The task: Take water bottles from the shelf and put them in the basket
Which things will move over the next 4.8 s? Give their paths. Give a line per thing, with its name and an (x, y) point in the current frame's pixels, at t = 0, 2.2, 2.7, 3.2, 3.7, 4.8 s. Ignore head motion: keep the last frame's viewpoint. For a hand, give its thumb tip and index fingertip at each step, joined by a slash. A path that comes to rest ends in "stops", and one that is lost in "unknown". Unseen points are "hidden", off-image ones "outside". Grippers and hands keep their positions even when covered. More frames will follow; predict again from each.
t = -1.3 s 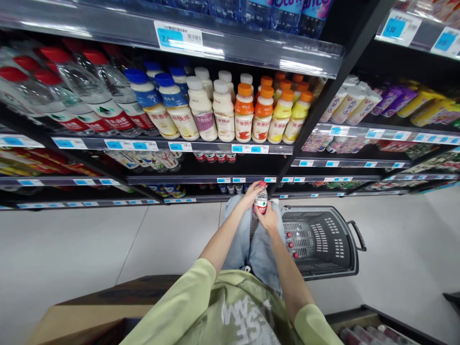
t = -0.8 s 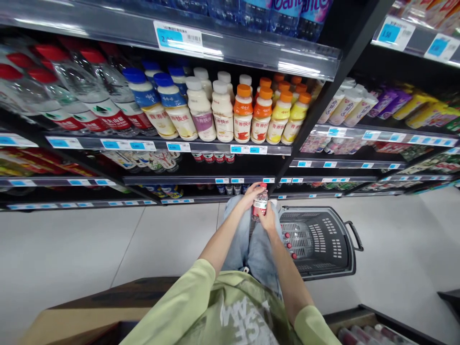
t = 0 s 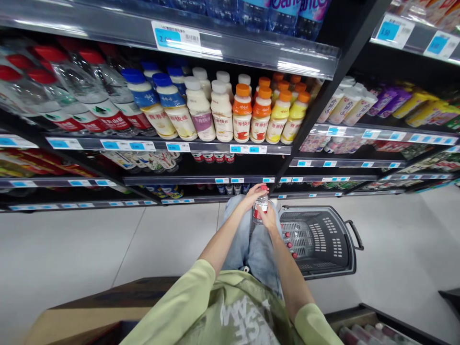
small water bottle with red cap and label: (262, 200) (269, 207) (270, 207) (268, 210) stops
left hand: (268, 192)/(266, 185) (266, 225)/(263, 213) (266, 224)/(264, 215) (264, 227)/(263, 216) stops
right hand: (258, 206)/(260, 203) (268, 201)/(270, 200) (273, 200)/(273, 202) (272, 200)/(272, 203) (275, 200)/(273, 204) (277, 199)/(273, 205)

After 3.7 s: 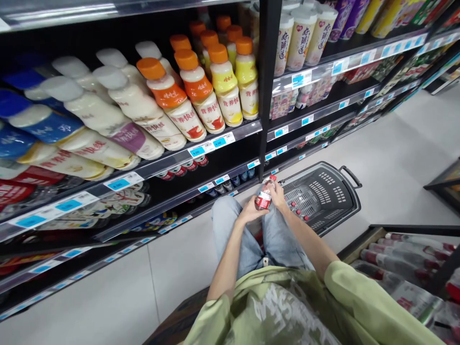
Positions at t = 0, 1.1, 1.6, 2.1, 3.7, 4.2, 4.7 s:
small water bottle with red cap and label: (265, 195) (265, 196) (266, 195) (270, 202) (297, 194) (293, 195) (288, 195)
left hand: (267, 212)/(261, 201) (265, 212)/(262, 201) (263, 211)/(260, 195) (257, 211)/(263, 194) (255, 216)/(260, 219) stops
right hand: (267, 183)/(267, 186) (269, 181)/(268, 188) (270, 181)/(269, 185) (282, 194)/(287, 201) (294, 193)/(296, 193) unknown

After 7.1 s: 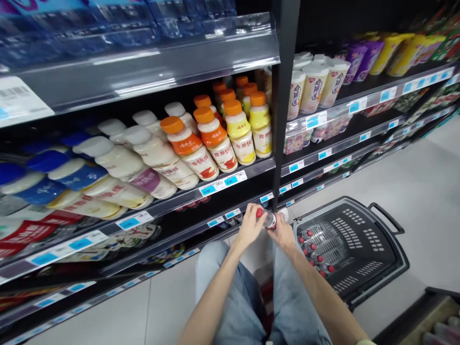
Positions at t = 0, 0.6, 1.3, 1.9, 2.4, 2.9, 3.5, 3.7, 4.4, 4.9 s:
small water bottle with red cap and label: (267, 218) (265, 228) (263, 224) stops
left hand: (264, 213)/(264, 211) (262, 202)/(260, 199) (261, 199)/(257, 199) (255, 197)/(250, 201) (260, 199)/(256, 200) stops
right hand: (269, 228)/(271, 214) (265, 243)/(273, 227) (262, 239)/(271, 222) (263, 236)/(273, 225) (270, 236)/(271, 226) (261, 243)/(269, 221) (265, 238)/(271, 219) (264, 240)/(271, 220) (262, 241)/(270, 220) (261, 242)/(269, 221)

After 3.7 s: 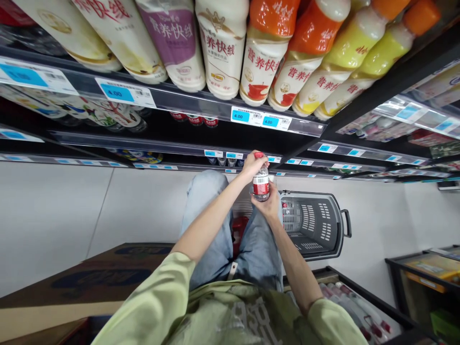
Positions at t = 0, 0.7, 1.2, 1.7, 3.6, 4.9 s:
small water bottle with red cap and label: (261, 179) (260, 179) (260, 179) (267, 177) (265, 177) (279, 185)
left hand: (269, 159)/(262, 156) (269, 160)/(263, 157) (268, 160)/(262, 157) (271, 158)/(268, 158) (273, 159)/(270, 156) (265, 197)/(277, 180)
right hand: (252, 194)/(267, 181) (250, 194)/(266, 181) (249, 195)/(265, 181) (268, 188)/(273, 182) unknown

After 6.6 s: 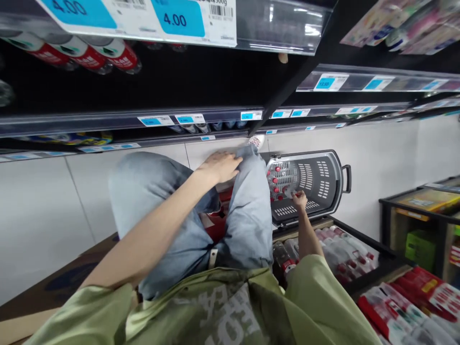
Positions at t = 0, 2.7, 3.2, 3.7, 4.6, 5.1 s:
small water bottle with red cap and label: (290, 193) (284, 212) stops
right hand: (292, 192)/(294, 193) (232, 172)/(234, 162) (223, 178)/(227, 156) (229, 179)/(232, 160) (231, 174)/(236, 161) (228, 177)/(233, 163)

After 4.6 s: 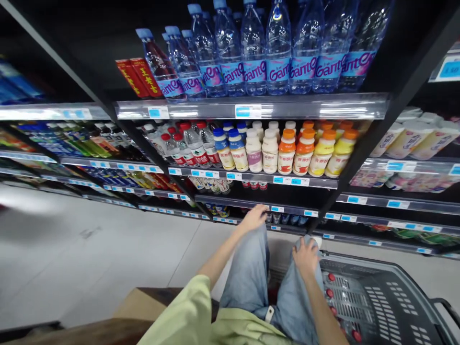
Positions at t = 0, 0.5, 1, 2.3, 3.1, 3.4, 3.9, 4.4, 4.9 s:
left hand: (264, 215)/(269, 212) (223, 182)/(222, 178) (226, 181)/(227, 177) (284, 212)/(275, 210) (282, 210)/(278, 207) (277, 211)/(274, 206) (272, 205)/(272, 209) (282, 210)/(280, 201) (290, 211)/(286, 207)

